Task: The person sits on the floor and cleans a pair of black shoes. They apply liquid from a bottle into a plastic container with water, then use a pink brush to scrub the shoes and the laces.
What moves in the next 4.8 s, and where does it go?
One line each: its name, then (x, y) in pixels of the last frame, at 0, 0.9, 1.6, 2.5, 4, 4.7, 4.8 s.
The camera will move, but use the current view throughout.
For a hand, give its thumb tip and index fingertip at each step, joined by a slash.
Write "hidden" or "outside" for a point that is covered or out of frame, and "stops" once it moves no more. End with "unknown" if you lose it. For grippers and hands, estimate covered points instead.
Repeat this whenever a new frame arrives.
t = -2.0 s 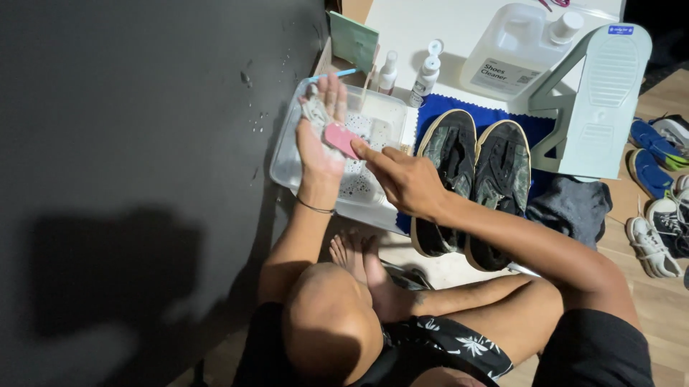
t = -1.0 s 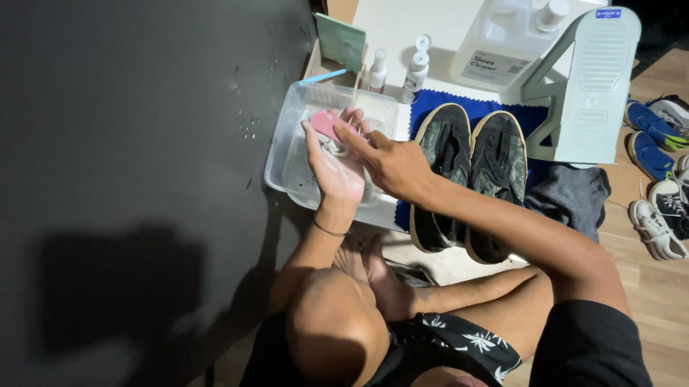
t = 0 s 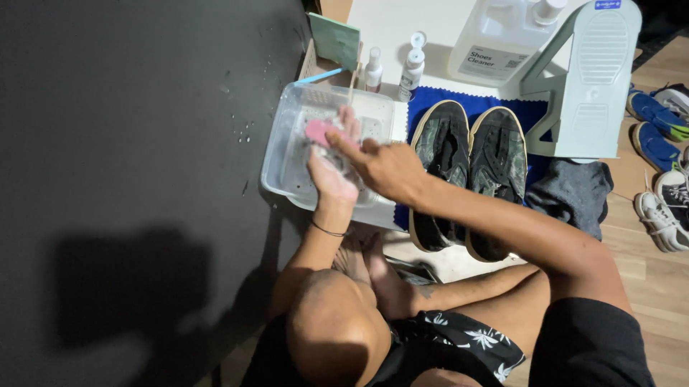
pink scrub brush: (326, 134) (312, 154) (321, 129) (332, 134) (326, 131) (336, 165) (336, 165)
soapy white shoelaces: (334, 158) (331, 143) (325, 147) (330, 152) (328, 145) (322, 139) (318, 132)
left hand: (316, 134)/(331, 111) (300, 131)/(318, 134) (303, 130)/(326, 111) (303, 127)/(321, 112) (306, 125)/(327, 114) (311, 134)/(319, 112) (303, 134)/(313, 112)
right hand: (357, 158)/(331, 130) (349, 172)/(323, 153) (355, 148)/(329, 127) (368, 153)/(340, 133) (366, 149)/(332, 128) (374, 184)/(348, 160) (372, 185)/(348, 161)

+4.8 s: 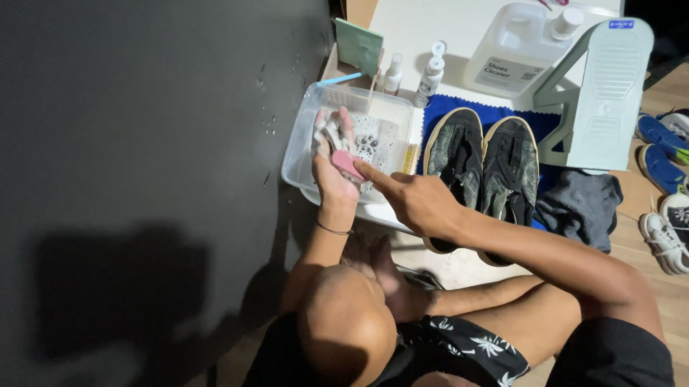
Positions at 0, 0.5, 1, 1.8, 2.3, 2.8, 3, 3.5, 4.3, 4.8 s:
pink scrub brush: (349, 166) (344, 146) (342, 121) (329, 139) (335, 156) (341, 114) (332, 151) (362, 129) (337, 110) (372, 120)
soapy white shoelaces: (331, 134) (344, 160) (336, 141) (324, 147) (327, 138) (347, 158) (329, 135) (345, 148) (344, 136) (350, 136)
left hand: (316, 135)/(326, 114) (326, 130)/(332, 133) (323, 131)/(343, 108) (313, 122)/(326, 99) (321, 131)/(327, 105) (323, 132)/(334, 109) (322, 134)/(329, 110) (309, 110)/(318, 113) (329, 123)/(342, 114) (325, 125)/(343, 108)
right hand: (384, 187)/(360, 163) (377, 170)/(355, 144) (372, 149)/(348, 117) (368, 160)/(336, 130) (373, 184)/(347, 151) (369, 154)/(347, 114) (370, 183)/(346, 149) (379, 160)/(384, 141) (360, 134)/(356, 122) (403, 130)/(386, 119)

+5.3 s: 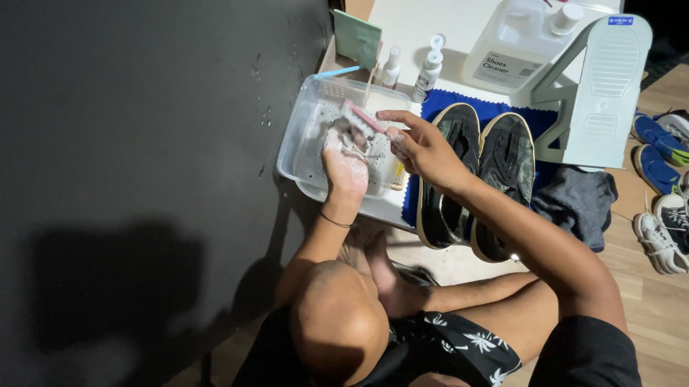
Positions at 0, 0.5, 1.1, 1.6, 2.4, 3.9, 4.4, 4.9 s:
pink scrub brush: (365, 118) (362, 126) (363, 118) (365, 116) (347, 146) (341, 148) (341, 148) (337, 137)
soapy white shoelaces: (351, 142) (346, 143) (351, 147) (352, 141) (339, 128) (334, 124) (336, 122) (333, 117)
left hand: (331, 121)/(343, 118) (341, 124)/(347, 114) (321, 126)/(341, 125) (349, 127)/(343, 115) (326, 120)/(334, 118) (313, 120)/(316, 102) (307, 120)/(323, 105) (315, 122)/(330, 102)
right hand: (394, 130)/(379, 118) (390, 138)/(379, 120) (392, 132)/(380, 117) (395, 130)/(381, 116) (373, 161)/(362, 136) (373, 175)/(352, 146) (371, 174)/(352, 148) (370, 166)/(350, 142)

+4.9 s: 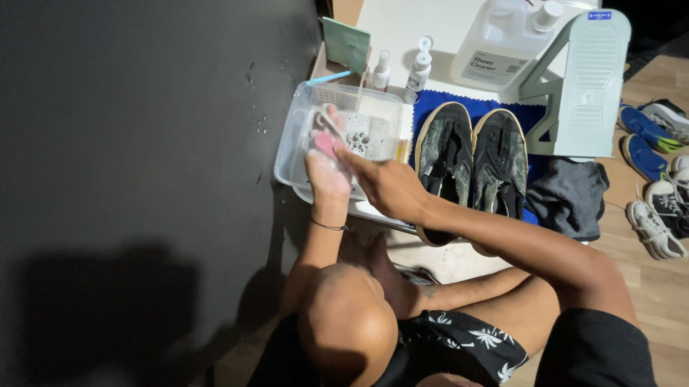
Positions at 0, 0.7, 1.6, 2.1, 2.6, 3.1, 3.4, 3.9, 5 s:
pink scrub brush: (329, 146) (328, 156) (329, 124) (325, 119) (325, 123) (338, 110) (331, 156) (331, 132) (334, 124)
soapy white shoelaces: (325, 126) (320, 127) (336, 143) (331, 140) (328, 141) (345, 139) (320, 120) (331, 147) (337, 148)
left hand: (307, 132)/(321, 111) (303, 125)/(312, 102) (318, 116)/(330, 98) (318, 125)/(329, 103) (314, 113)/(323, 99) (324, 109)/(335, 102) (299, 101)/(312, 91) (310, 110)/(324, 96) (305, 113)/(321, 109)
right hand: (364, 173)/(342, 151) (361, 181)/(340, 158) (358, 159)/(337, 128) (352, 154)/(331, 124) (355, 152)/(335, 126) (365, 144)/(344, 111) (366, 183)/(344, 157) (360, 158)/(340, 131) (344, 161)/(347, 134)

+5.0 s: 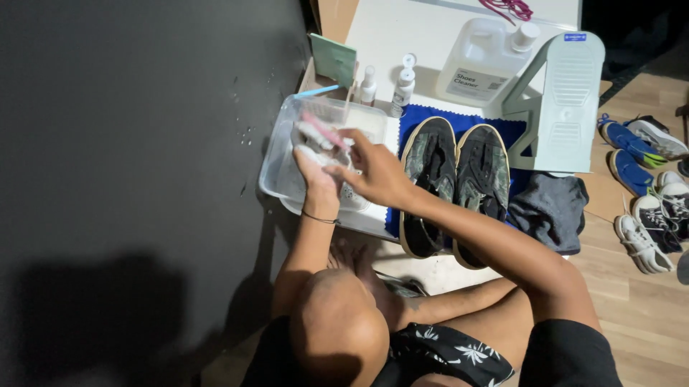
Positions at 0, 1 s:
pink scrub brush: (325, 130) (341, 97)
right hand: (334, 166)/(337, 140) (345, 127)/(345, 117)

